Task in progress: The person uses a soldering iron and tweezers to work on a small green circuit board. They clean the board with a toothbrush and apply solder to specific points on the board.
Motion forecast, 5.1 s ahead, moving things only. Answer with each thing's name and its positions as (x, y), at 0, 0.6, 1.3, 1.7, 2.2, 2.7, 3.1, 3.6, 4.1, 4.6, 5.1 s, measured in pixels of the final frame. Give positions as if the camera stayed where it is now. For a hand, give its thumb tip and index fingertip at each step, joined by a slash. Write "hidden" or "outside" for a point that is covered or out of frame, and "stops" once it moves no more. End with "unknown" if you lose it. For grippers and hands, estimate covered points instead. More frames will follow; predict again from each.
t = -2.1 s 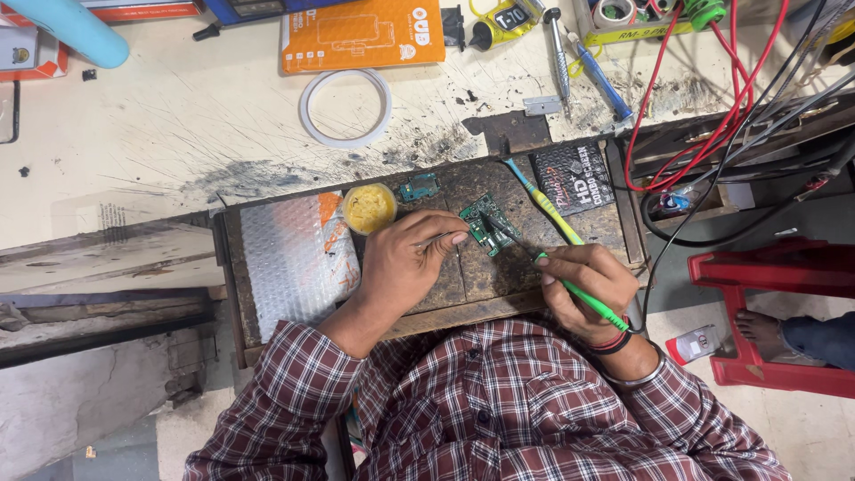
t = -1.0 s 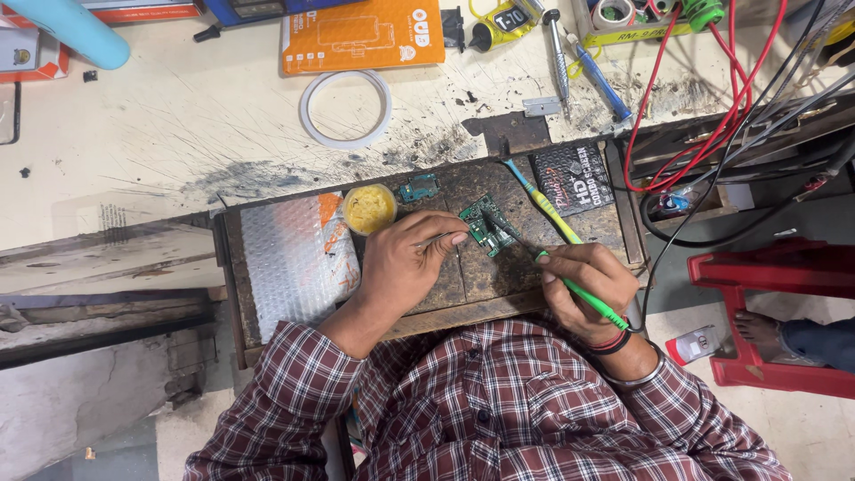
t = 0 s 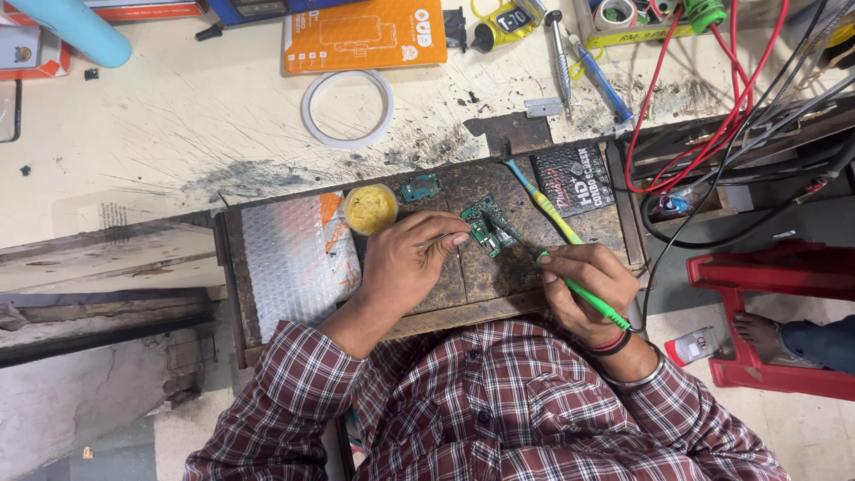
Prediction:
green soldering iron: (570, 283) (570, 283) (568, 286) (569, 286) (554, 279) (553, 278) (549, 276) (559, 281) (568, 289) stops
thin metal tweezers: (433, 239) (433, 239) (431, 239) (430, 241) (415, 235) (410, 233) (405, 230) (416, 237) (428, 241) stops
left hand: (465, 239)/(464, 233) (465, 239)/(465, 233) (464, 238)/(464, 232) (462, 237)/(462, 231) (447, 229)/(449, 219) (443, 225)/(444, 216) (437, 224)/(439, 218) (442, 228)/(448, 221) (461, 233)/(460, 225) stops

